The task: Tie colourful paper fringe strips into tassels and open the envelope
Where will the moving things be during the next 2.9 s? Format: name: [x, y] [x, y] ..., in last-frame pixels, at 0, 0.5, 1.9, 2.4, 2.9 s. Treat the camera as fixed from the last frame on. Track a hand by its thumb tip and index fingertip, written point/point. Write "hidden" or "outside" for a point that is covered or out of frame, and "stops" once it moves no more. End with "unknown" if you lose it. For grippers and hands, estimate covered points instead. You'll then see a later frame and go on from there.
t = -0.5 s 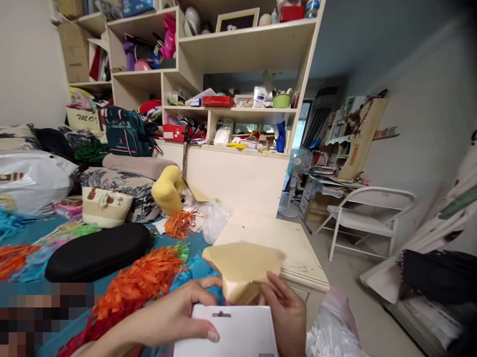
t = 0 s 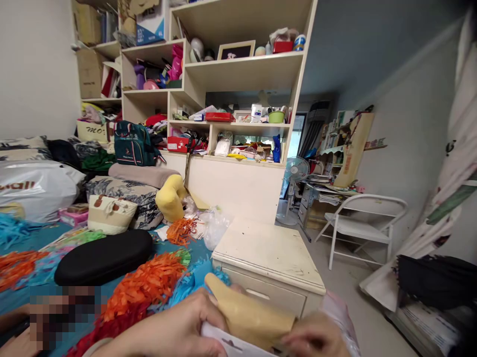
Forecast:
white envelope package with tassel picture: [235, 347] [222, 356] [214, 356] hidden hidden
tan paper sheet: [252, 315] [264, 335] [256, 345] [239, 349] [238, 339]
right hand: [285, 316]/[274, 322] outside/[218, 287] outside/[246, 327] [252, 335]/[258, 353] [252, 330]/[263, 345]

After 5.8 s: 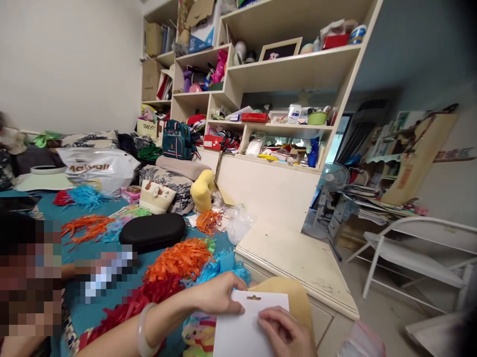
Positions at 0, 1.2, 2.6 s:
tan paper sheet: [292, 297] [281, 293] [265, 233]
left hand: [240, 313]/[244, 313] [243, 315]/[248, 314] [262, 234]/[262, 234]
right hand: [257, 315]/[256, 321] [259, 307]/[275, 280] unknown

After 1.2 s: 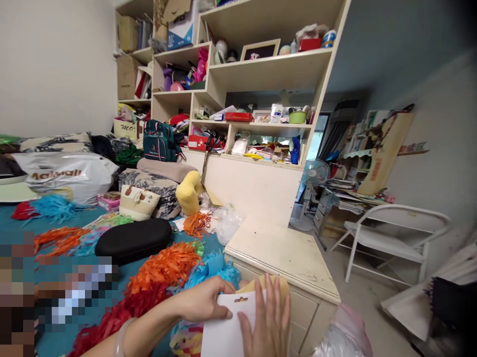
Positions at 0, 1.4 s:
tan paper sheet: [267, 288] [254, 230]
left hand: [230, 315]/[235, 312] [251, 231]/[250, 231]

